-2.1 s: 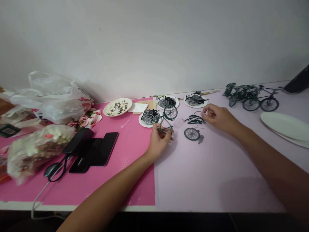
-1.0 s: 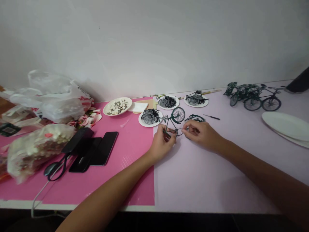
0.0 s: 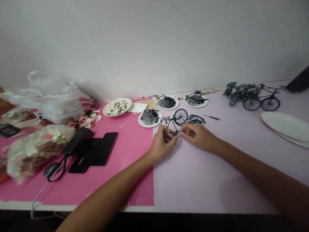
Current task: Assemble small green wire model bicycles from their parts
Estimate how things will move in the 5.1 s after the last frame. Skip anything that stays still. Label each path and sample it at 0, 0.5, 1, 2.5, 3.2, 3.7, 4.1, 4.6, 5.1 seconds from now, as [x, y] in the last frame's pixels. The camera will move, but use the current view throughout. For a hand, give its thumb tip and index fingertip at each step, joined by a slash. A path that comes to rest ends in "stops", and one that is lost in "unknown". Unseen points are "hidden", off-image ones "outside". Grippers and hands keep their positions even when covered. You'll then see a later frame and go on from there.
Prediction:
partly assembled green model bicycle: [173, 124] [174, 125] [174, 125] [170, 125] [169, 124] stops
small black screwdriver: [211, 117] [211, 117] [211, 117] [211, 117] [205, 109] [183, 127] [182, 129] stops
left hand: [179, 136]/[169, 134] [179, 137]/[169, 134] [180, 136]/[172, 131] [177, 135]/[175, 130] [176, 135]/[174, 131] [176, 133]/[171, 130] stops
right hand: [180, 135]/[183, 135] [179, 136]/[180, 136] [180, 135]/[182, 136] [213, 117]/[214, 121] [203, 109]/[198, 106] [187, 126]/[182, 128] [187, 128]/[181, 131] [186, 128]/[180, 132] [183, 133]/[178, 133]

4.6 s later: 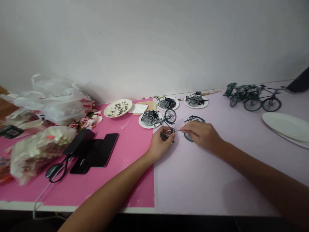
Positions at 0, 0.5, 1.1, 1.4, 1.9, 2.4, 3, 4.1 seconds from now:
right hand: [187, 129]/[180, 132] [183, 134]/[178, 134] [182, 132]/[183, 135] [182, 131]/[184, 135] [182, 133]/[181, 133] [182, 131]/[183, 132] [182, 131]/[184, 129] [184, 132]/[185, 132]

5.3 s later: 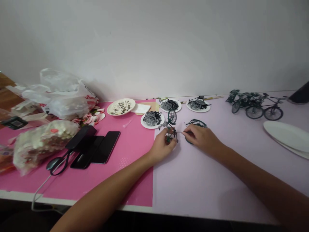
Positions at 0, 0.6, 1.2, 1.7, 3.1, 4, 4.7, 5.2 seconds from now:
right hand: [184, 134]/[187, 135] [184, 134]/[186, 135] [184, 133]/[191, 138] [185, 135]/[187, 136] [202, 118]/[204, 122] [195, 126]/[195, 122] [193, 128]/[190, 129] [196, 125]/[192, 125]

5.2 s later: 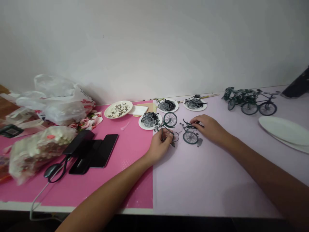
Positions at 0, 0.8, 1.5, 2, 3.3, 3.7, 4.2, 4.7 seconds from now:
right hand: [193, 124]/[190, 124] [193, 123]/[191, 125] [186, 133]/[188, 131] [194, 127]/[191, 132] [194, 122]/[191, 125] [191, 124]/[190, 126] [185, 130]/[181, 126] [196, 122]/[199, 126]

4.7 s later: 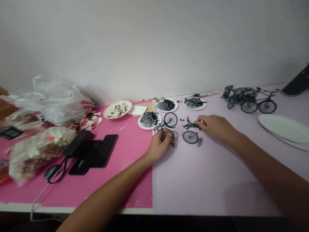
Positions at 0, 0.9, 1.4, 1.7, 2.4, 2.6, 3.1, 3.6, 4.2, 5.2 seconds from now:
small wire bicycle stand: hidden hidden [195, 124] [187, 125] [180, 130] [180, 131] [177, 133] [176, 137] stops
right hand: [196, 122]/[199, 125] [199, 125]/[205, 128] [194, 124]/[200, 124] [188, 127]/[189, 126] [181, 131]/[177, 130] [180, 133]/[177, 130] [179, 135]/[177, 132] [177, 138]/[176, 136] [177, 138]/[175, 137] [179, 134]/[178, 135]

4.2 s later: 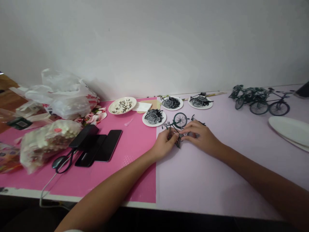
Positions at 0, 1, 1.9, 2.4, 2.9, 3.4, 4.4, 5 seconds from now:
left hand: [180, 133]/[178, 137] [181, 134]/[179, 135] [177, 129]/[177, 137] [180, 132]/[178, 137] [179, 131]/[178, 133] [179, 132]/[178, 134] [179, 132]/[179, 134] [180, 133]/[181, 131]

